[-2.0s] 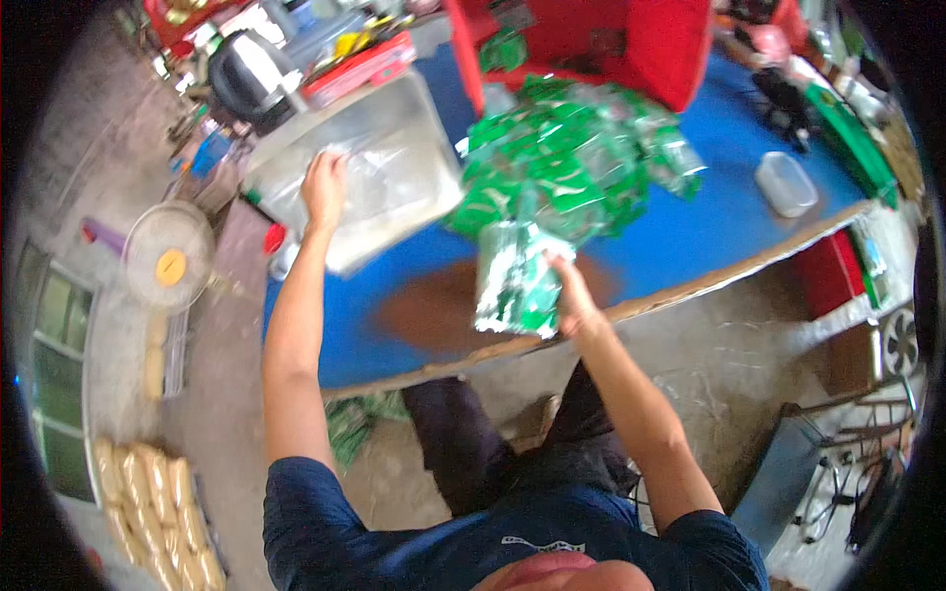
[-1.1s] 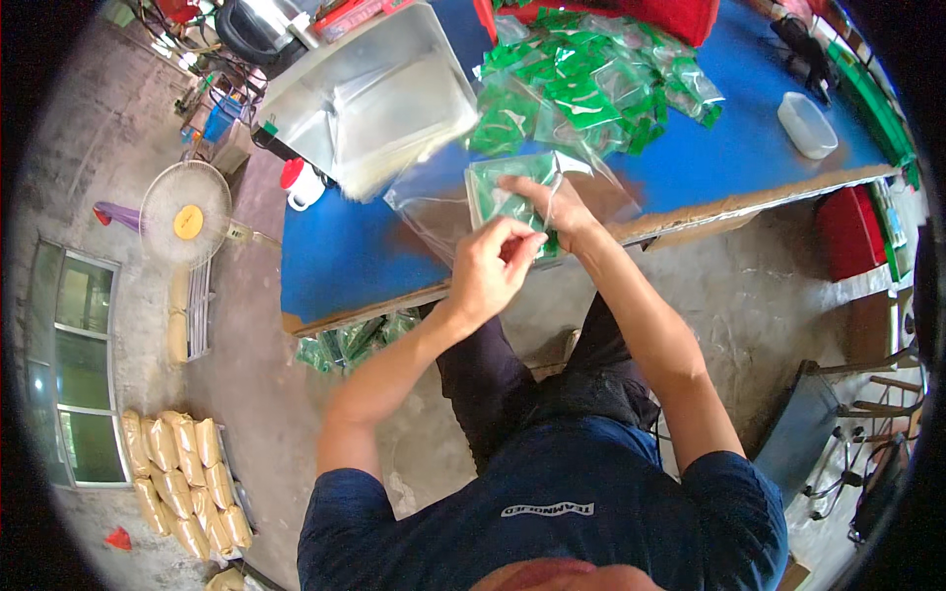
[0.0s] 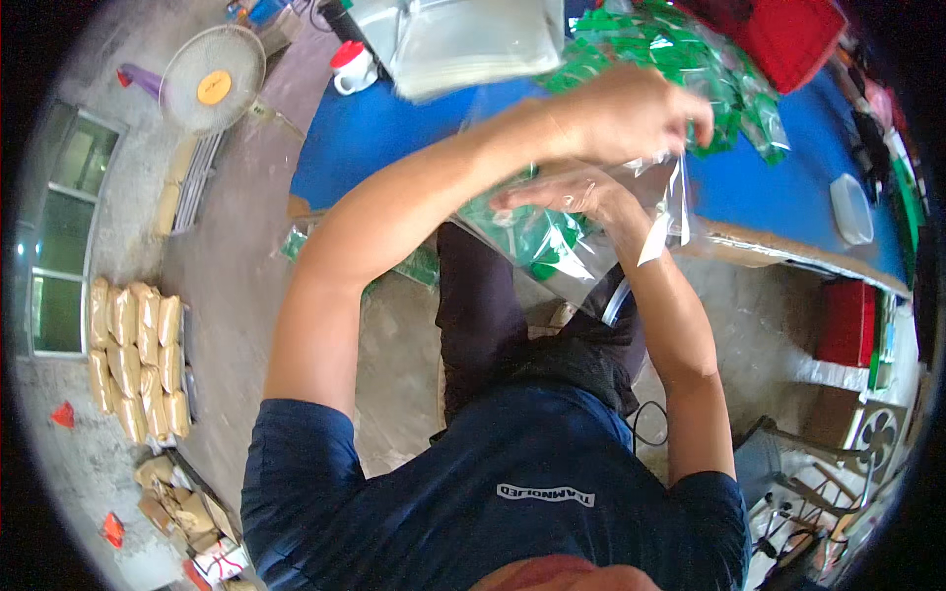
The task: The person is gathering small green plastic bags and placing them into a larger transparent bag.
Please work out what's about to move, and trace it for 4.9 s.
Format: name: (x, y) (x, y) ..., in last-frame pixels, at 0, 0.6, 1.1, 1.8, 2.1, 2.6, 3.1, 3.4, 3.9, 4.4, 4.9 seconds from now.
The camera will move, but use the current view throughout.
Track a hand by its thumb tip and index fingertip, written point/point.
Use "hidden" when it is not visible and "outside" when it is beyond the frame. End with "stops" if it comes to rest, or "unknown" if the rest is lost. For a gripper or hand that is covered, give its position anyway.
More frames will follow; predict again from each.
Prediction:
stack of small green bags: (529, 236) (538, 200) (509, 177) (498, 199) (502, 198) (469, 184) (474, 177) (468, 188) (468, 169) (469, 172) (477, 166)
large transparent zip bag: (569, 214) (566, 208) (534, 198) (525, 196) (537, 208) (500, 195) (506, 205) (494, 221) (488, 207) (492, 209) (499, 202)
left hand: (680, 148)/(693, 134) (466, 164)/(502, 164) (440, 166)/(482, 162) (441, 191)/(464, 188) (454, 201)/(471, 197) (421, 182)/(445, 178) (424, 189)/(437, 185) (409, 197)/(419, 191) (406, 164)/(421, 168) (406, 168)/(424, 169) (410, 164)/(436, 162)
right hand: (503, 209)/(513, 170) (530, 165)/(526, 175) (584, 142)/(523, 152) (571, 157)/(515, 165) (538, 178)/(519, 182) (506, 182)/(510, 166) (527, 156)/(486, 179) (513, 159)/(488, 174) (511, 156)/(466, 168) (526, 157)/(475, 156) (523, 140)/(460, 152)

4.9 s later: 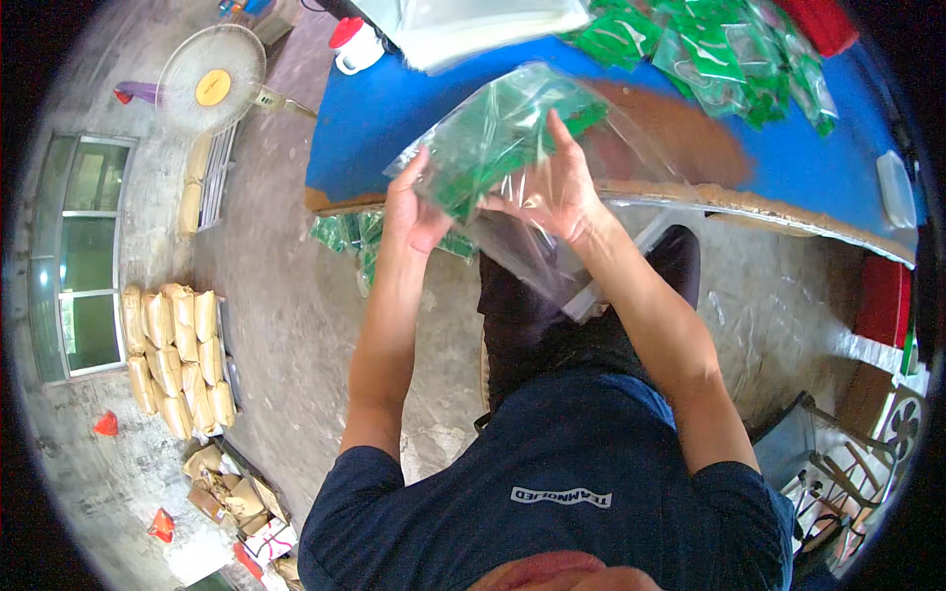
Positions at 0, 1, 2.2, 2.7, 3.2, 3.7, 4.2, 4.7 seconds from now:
stack of small green bags: (503, 140) (493, 133) (399, 129) stops
large transparent zip bag: (532, 180) (512, 178) (410, 170) stops
second stack of small green bags: hidden hidden hidden (595, 180) (573, 254) (525, 230) (560, 196) (552, 199)
left hand: (427, 144)/(455, 138) (532, 151)/(523, 109) (412, 154)/(410, 111) (576, 237)/(517, 183) (567, 241)/(570, 224) (524, 250)/(488, 214) (567, 223)/(570, 208) (563, 222)/(561, 203)

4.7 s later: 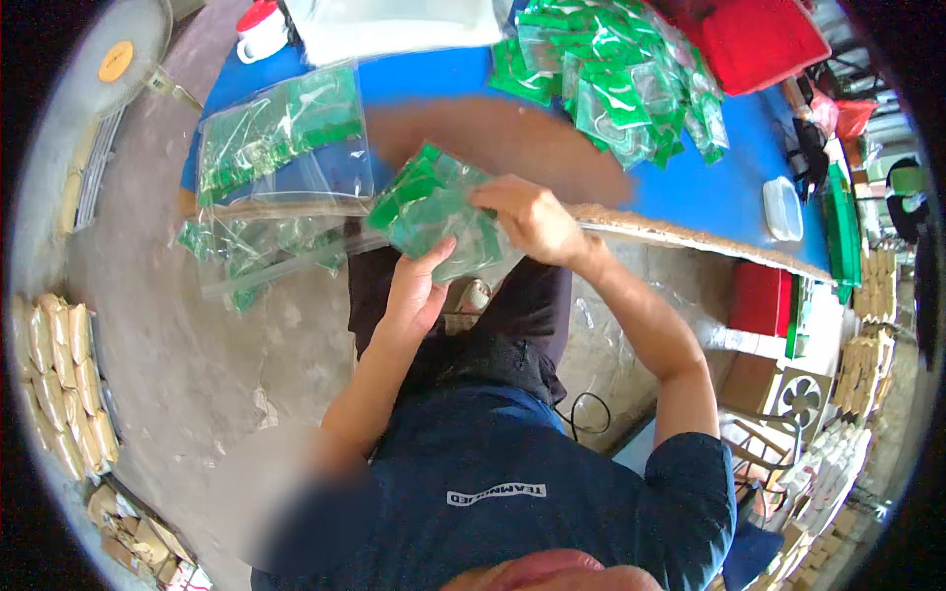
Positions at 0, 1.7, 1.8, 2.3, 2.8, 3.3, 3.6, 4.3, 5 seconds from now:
second stack of small green bags: (438, 216) (442, 219) (451, 208) (461, 205) (454, 221) (448, 206) (422, 216) (443, 217) (432, 181)
left hand: (448, 238)/(445, 220) (448, 253)/(447, 225) (461, 248)/(456, 220) (464, 248)/(460, 219) (460, 266)/(457, 234) (454, 242)/(453, 217) (430, 258)/(426, 225) (441, 262)/(441, 227) (436, 226)/(446, 196)
right hand: (502, 210)/(480, 191) (557, 178)/(565, 157) (515, 227)/(511, 204) (574, 151)/(589, 136) (587, 125)/(603, 106) (540, 91)/(561, 76) (499, 199)/(505, 177) (573, 67)/(607, 53) (538, 164)/(543, 150)

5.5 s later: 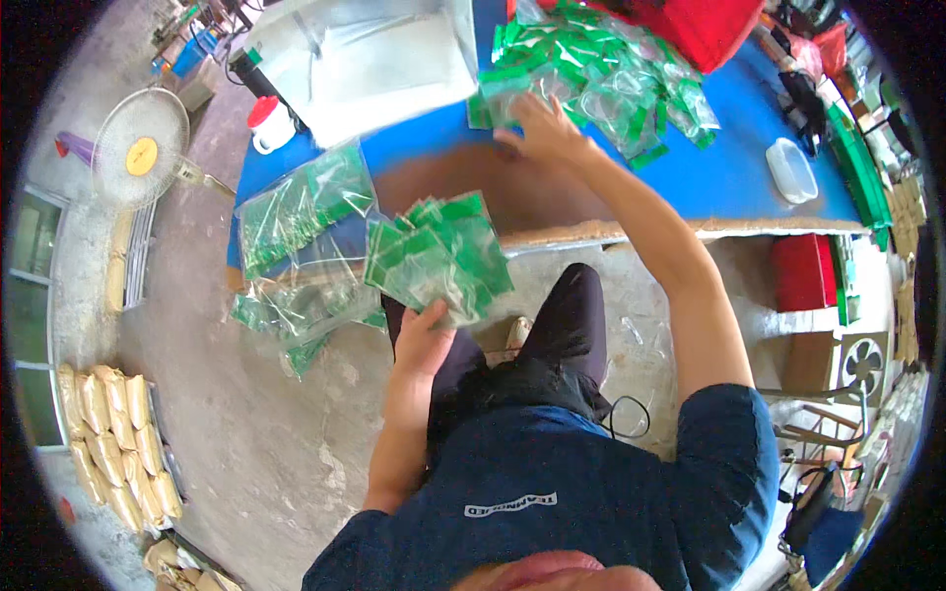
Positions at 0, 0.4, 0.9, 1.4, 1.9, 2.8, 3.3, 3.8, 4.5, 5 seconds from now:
second stack of small green bags: (439, 259) (434, 253) (432, 256) (422, 292) (436, 257) (436, 245) (432, 258) (440, 280) (440, 253) (413, 255)
left hand: (436, 300)/(429, 268) (444, 287)/(445, 263) (431, 315)/(434, 279) (423, 337)/(418, 303) (438, 309)/(442, 275) (439, 285)/(444, 254) (425, 310)/(433, 275) (417, 328)/(434, 294) (442, 297)/(437, 265) (418, 302)/(412, 272)
right hand: (501, 134)/(512, 104) (495, 131)/(507, 89) (485, 246)/(479, 239) (486, 251)/(495, 176) (500, 230)/(505, 237) (511, 129)/(523, 108) (518, 223)/(507, 223) (561, 117)/(583, 92) (502, 227)/(501, 217) (474, 155)/(481, 136)

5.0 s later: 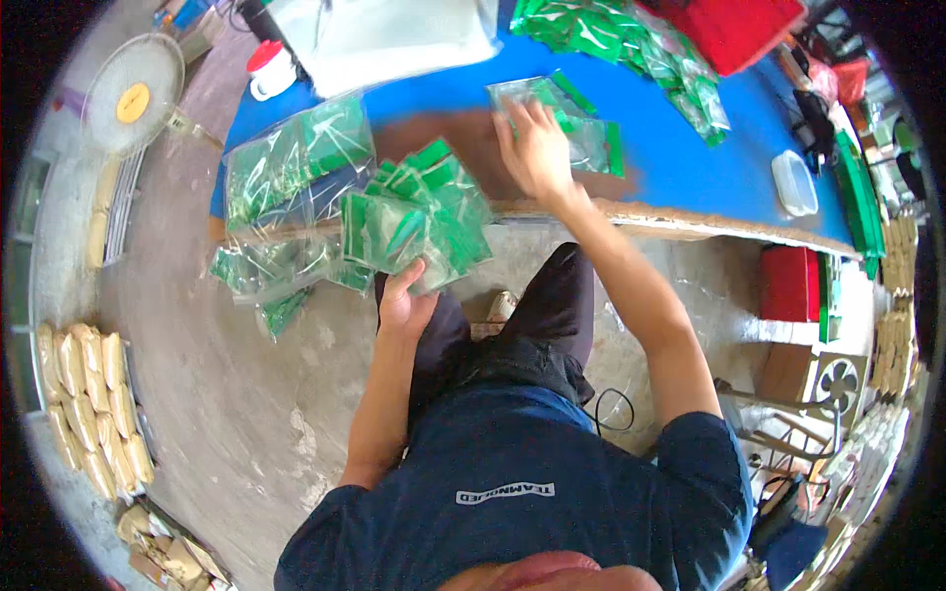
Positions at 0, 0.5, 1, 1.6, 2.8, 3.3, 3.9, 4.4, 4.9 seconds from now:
second stack of small green bags: (418, 216) (420, 216) (433, 214) (442, 226) (466, 118) (495, 139) (465, 231) (495, 218) (555, 115)
left hand: (418, 264)/(415, 233) (416, 266)/(409, 231) (430, 263)/(428, 233) (438, 272)/(436, 242) (482, 165)/(433, 89) (497, 181)/(475, 119) (441, 205)/(470, 159) (439, 225)/(399, 170) (340, 234)/(334, 206)
right hand: (494, 122)/(503, 104) (491, 157)/(483, 180) (557, 135)/(573, 127) (480, 214)/(525, 155) (472, 174)/(495, 105) (492, 195)/(497, 144) (527, 231)/(484, 232) (512, 252)/(531, 156) (546, 143)/(617, 106)

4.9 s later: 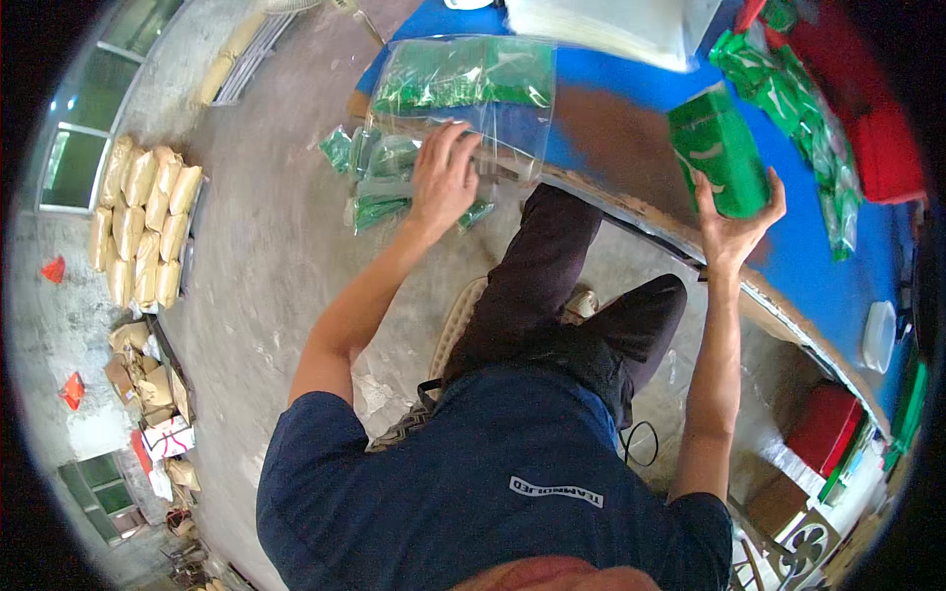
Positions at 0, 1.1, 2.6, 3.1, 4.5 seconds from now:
stack of small green bags: (464, 75) (507, 101) (521, 121) (555, 121) (563, 131)
large transparent zip bag: (452, 118) (573, 129) (587, 135) (612, 152) (620, 184)
second stack of small green bags: (720, 151) (649, 168) (567, 123) (594, 135) (601, 149)
left hand: (470, 165)/(477, 136) (619, 125)/(608, 113) (490, 60)/(504, 57) (552, 117)/(546, 68) (560, 149)/(584, 79)
right hand: (701, 172)/(775, 171) (656, 160)/(646, 153) (589, 106)/(597, 104) (604, 171)/(613, 147) (643, 196)/(658, 164)

